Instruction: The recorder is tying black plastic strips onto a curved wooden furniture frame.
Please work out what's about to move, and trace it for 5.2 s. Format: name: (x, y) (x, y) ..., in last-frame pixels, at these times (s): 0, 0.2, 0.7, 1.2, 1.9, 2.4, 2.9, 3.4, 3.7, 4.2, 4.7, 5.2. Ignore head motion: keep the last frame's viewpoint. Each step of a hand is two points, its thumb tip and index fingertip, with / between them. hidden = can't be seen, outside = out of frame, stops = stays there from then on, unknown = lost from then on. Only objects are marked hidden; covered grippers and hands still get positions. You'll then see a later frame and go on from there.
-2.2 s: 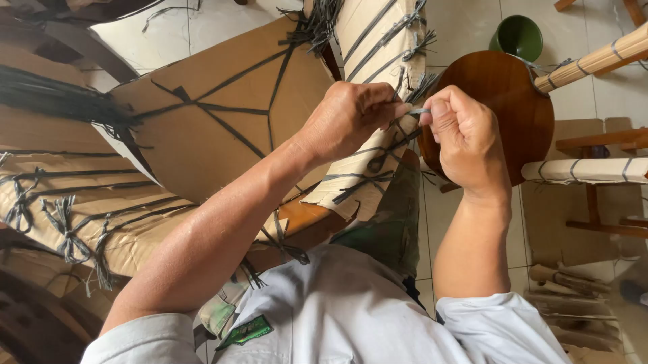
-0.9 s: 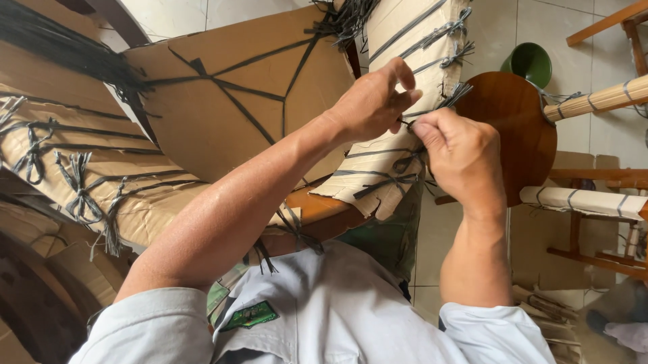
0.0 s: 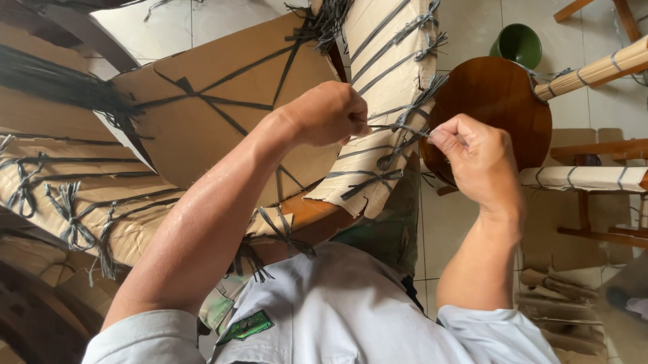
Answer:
black plastic strip: (399, 126) (404, 125) (412, 130) (409, 130) (428, 136) (426, 120) (421, 124) (419, 138) (420, 136) (429, 120) (419, 121) (411, 120)
left hand: (365, 133)/(359, 137) (379, 126)/(371, 136) (407, 107)/(404, 112) (385, 126)/(374, 126) (424, 121)/(417, 132) (418, 133)/(418, 132) (422, 122)/(415, 123) (410, 136)/(406, 112) (413, 126)/(423, 109) (430, 128)/(442, 119) (417, 119)/(429, 106) (392, 118)/(400, 83)
right hand: (431, 129)/(430, 141) (432, 133)/(429, 146) (427, 138)/(425, 148) (434, 137)/(433, 152) (450, 137)/(444, 155) (434, 128)/(428, 107) (435, 119)/(432, 134) (437, 147)/(434, 164) (437, 142)/(427, 160) (425, 125)/(414, 116) (426, 125)/(422, 120) (435, 131)/(431, 128)

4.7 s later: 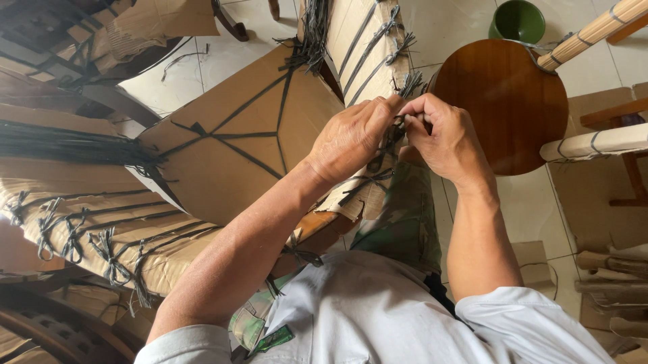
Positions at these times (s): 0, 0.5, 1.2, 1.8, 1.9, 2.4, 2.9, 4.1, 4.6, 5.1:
black plastic strip: (399, 121) (395, 122) (375, 117) stops
black plastic strip: hidden hidden hidden hidden hidden outside outside (230, 1) outside outside
left hand: (391, 120)/(400, 105) (374, 123)/(373, 89) (318, 62)/(309, 53) (339, 110)/(323, 106) (334, 104)/(323, 106) (335, 99)/(318, 100) (249, 13)/outside (106, 13)/(131, 26) outside/(134, 18) (125, 9)/(147, 24)
right hand: (405, 124)/(400, 119) (417, 128)/(413, 126) (445, 23)/(439, 17) outside outside outside outside outside outside outside

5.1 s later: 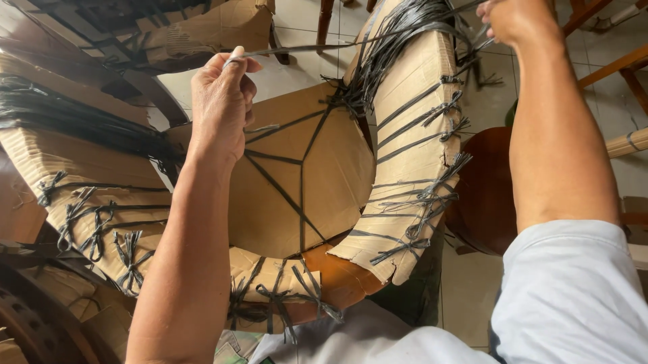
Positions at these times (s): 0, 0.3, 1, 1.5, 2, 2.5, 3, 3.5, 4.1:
black plastic strip: (354, 43) (359, 59) (364, 66) (360, 57) (372, 82) (382, 120) (372, 100) (456, 76) hidden
left hand: (238, 50)/(254, 67) (237, 48)/(253, 66) (250, 63)/(256, 87) (239, 46)/(261, 78) (264, 65)/(277, 89) (314, 118)/(305, 127) (274, 67)/(283, 88) (254, 76)/(232, 64) (266, 67)/(256, 53)
right hand: (490, 14)/(479, 15) (481, 56)/(477, 57) (478, 75)/(476, 40) (459, 70)/(466, 75) (472, 87)/(470, 88) (493, 51)/(482, 47) (483, 65)/(480, 66) (460, 32)/(462, 38) (431, 58)/(420, 31)

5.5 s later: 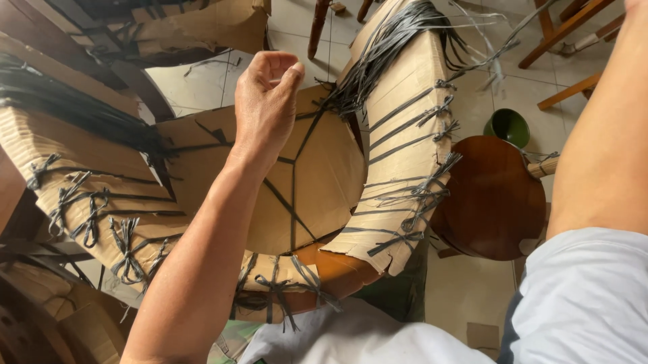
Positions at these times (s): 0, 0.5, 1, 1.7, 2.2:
black plastic strip: hidden hidden (427, 10) (359, 29) (240, 87)
left hand: (299, 67)/(297, 61) (339, 87)/(339, 71) (449, 11)/(455, 40) outside (224, 45)/(243, 63)

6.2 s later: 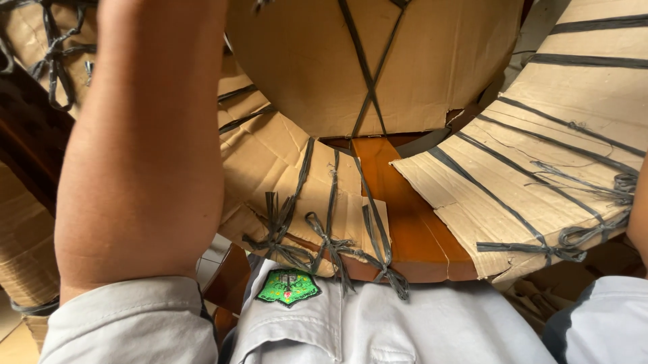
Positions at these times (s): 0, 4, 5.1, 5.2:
black plastic strip: hidden outside (376, 2) outside

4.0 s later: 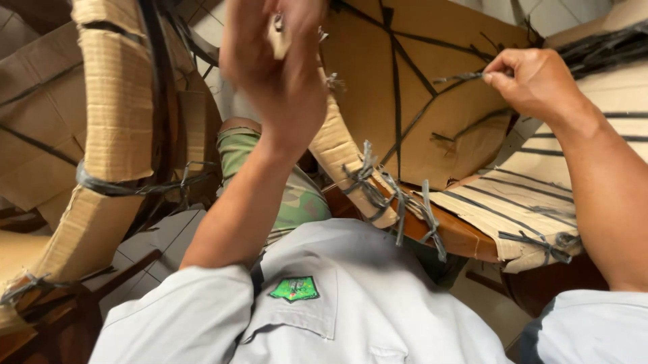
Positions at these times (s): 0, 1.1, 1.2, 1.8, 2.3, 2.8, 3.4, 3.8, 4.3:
black plastic strip: (461, 78) (421, 81) (419, 78) (317, 153) (377, 125) (343, 127) (334, 131) (342, 119) (347, 113)
right hand: (494, 78)/(492, 76) (378, 105)/(383, 100) (374, 110)/(379, 105) (378, 101)/(386, 106) (409, 74)/(401, 82) (362, 117)/(348, 115) (345, 105)/(356, 115) (346, 88)/(364, 103) (369, 66)/(376, 97)

